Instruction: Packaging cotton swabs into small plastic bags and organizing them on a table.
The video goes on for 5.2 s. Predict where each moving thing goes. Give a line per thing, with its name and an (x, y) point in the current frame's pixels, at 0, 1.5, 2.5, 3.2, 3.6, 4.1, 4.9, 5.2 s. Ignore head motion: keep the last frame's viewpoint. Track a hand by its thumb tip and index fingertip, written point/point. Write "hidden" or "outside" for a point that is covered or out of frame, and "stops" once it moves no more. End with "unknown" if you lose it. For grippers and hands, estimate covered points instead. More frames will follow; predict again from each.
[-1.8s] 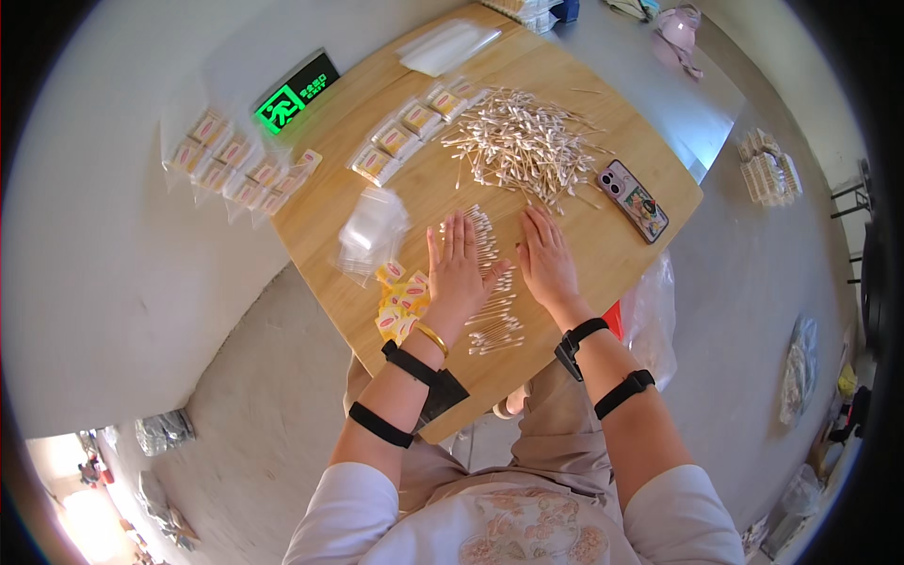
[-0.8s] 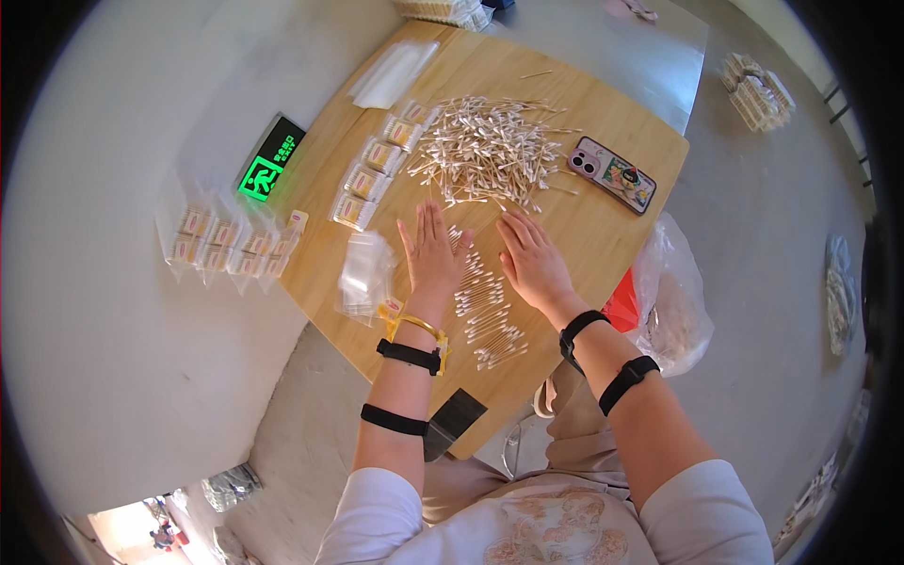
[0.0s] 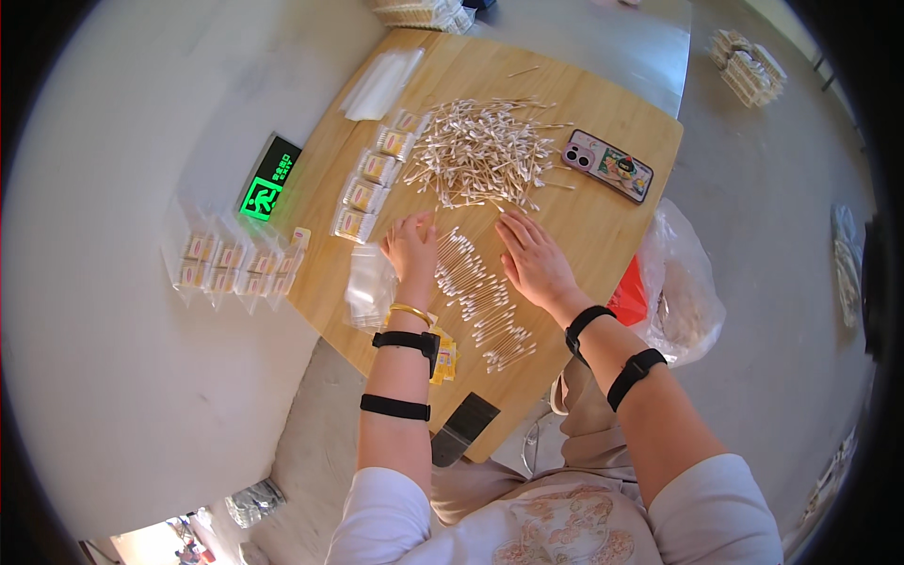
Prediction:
left hand: (431, 231)/(426, 217) (443, 224)/(408, 200) (414, 230)/(413, 226) (489, 286)/(453, 251) unknown

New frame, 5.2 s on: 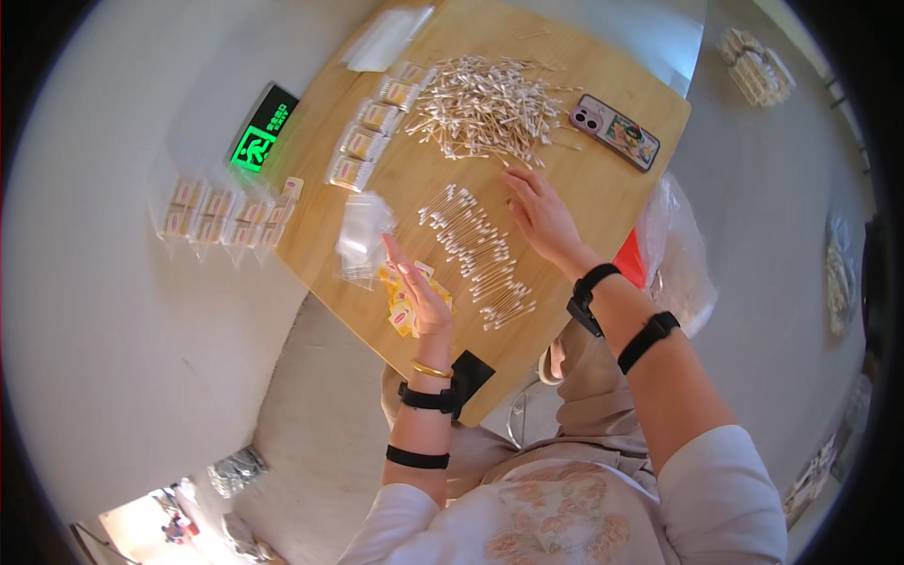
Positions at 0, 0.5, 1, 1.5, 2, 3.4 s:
left hand: (409, 263)/(385, 236) (450, 245)/(425, 218) unknown
right hand: (513, 204)/(507, 179) (489, 223)/(477, 193) (484, 197)/(473, 168) (469, 189)/(457, 160) (488, 193)/(474, 159) (526, 233)/(528, 197)

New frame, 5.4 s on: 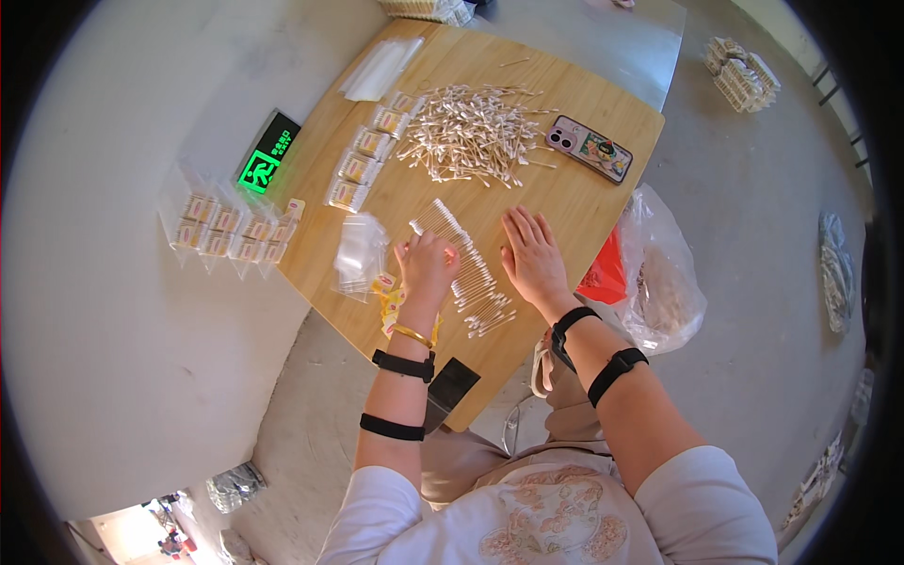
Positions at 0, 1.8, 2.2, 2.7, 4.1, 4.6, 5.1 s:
left hand: (454, 254)/(450, 257) (465, 439)/(461, 417) (472, 405)/(463, 386) (494, 328)/(463, 298) (505, 292)/(465, 257) (505, 292)/(465, 257) (518, 321)/(482, 276)
right hand: (505, 248)/(507, 215) (633, 302)/(640, 289) (619, 301)/(622, 296) (530, 279)/(528, 257) (515, 252)/(518, 217) unknown

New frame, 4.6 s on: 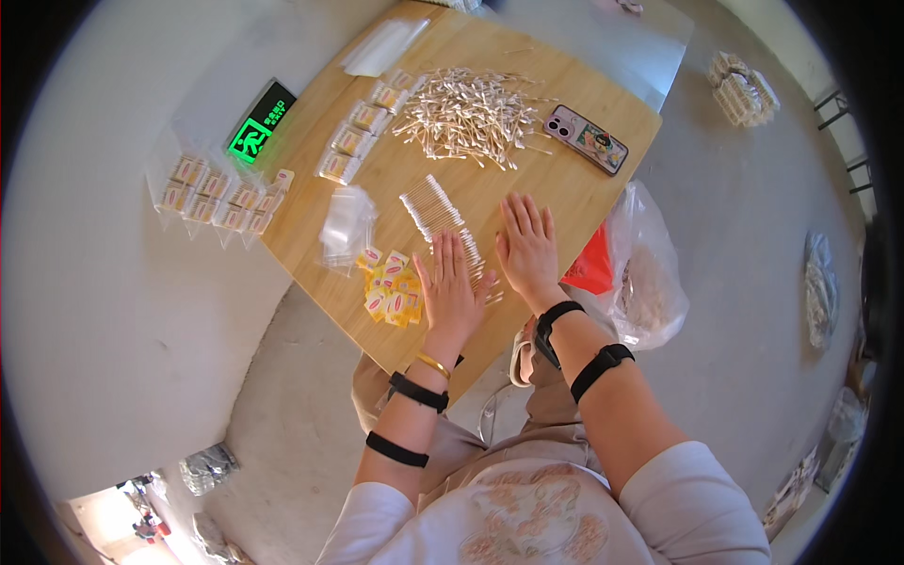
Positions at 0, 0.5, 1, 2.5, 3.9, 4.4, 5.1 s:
left hand: (489, 275)/(452, 237) (502, 305)/(468, 257) (506, 332)/(474, 287) (483, 315)/(439, 276) (409, 374)/(368, 361) (414, 382)/(372, 366) (469, 350)/(440, 322)

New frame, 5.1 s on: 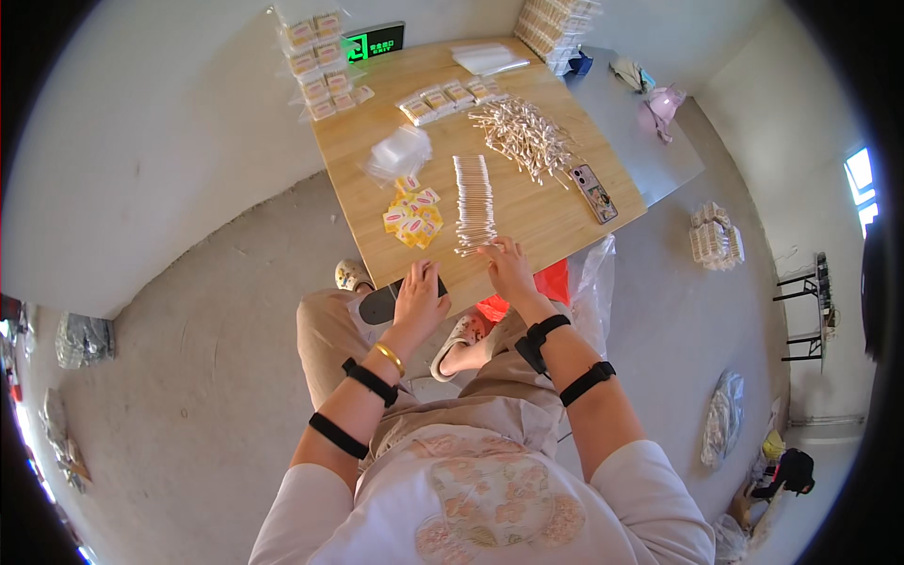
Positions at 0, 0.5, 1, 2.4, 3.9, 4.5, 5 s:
single cotton swab: hidden hidden hidden hidden (489, 287) (566, 275) hidden
left hand: (448, 298)/(435, 264) (471, 290)/(457, 252) (469, 295)/(459, 255) (469, 298)/(459, 254) (469, 288)/(463, 285) (477, 332)/(465, 299) (457, 326)/(450, 291)
right hand: (494, 266)/(479, 249) (488, 257)/(480, 244) (486, 255)/(476, 244) (484, 240)/(477, 236) (497, 295)/(499, 289) (568, 292)/(577, 280) (509, 290)/(511, 278)

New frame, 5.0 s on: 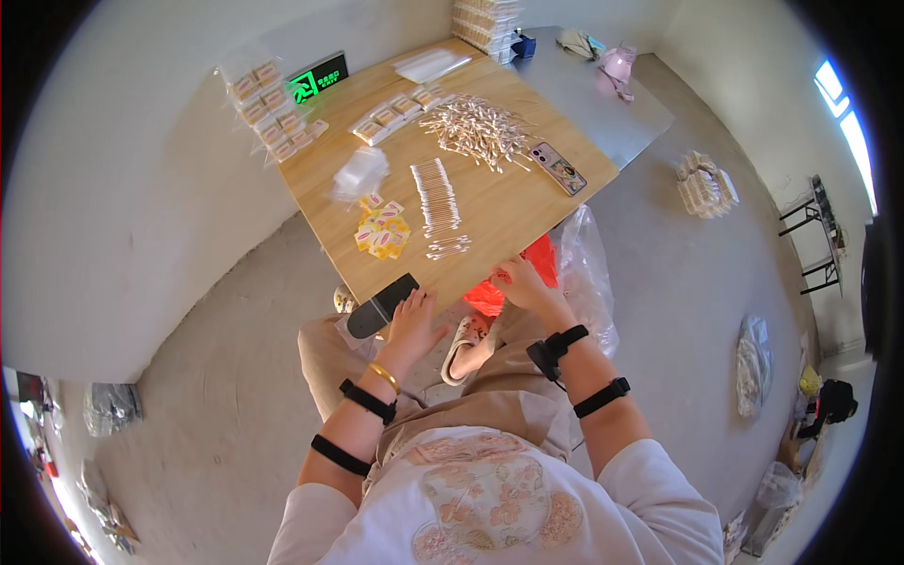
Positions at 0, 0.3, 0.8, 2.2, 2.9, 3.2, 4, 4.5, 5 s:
left hand: (445, 327)/(433, 294) (447, 315)/(432, 291) (447, 320)/(433, 298) (451, 320)/(435, 293) (453, 320)/(436, 295) (452, 321)/(436, 295) (449, 283)/(436, 267) (451, 265)/(436, 241) (440, 280)/(412, 248)
right hand: (491, 282)/(491, 270) (466, 265)/(461, 252) (463, 270)/(452, 258) (459, 248)/(449, 243) (456, 238)/(446, 234) (455, 239)/(447, 235) (481, 247)/(470, 237) (480, 266)/(475, 241) (447, 278)/(461, 233)

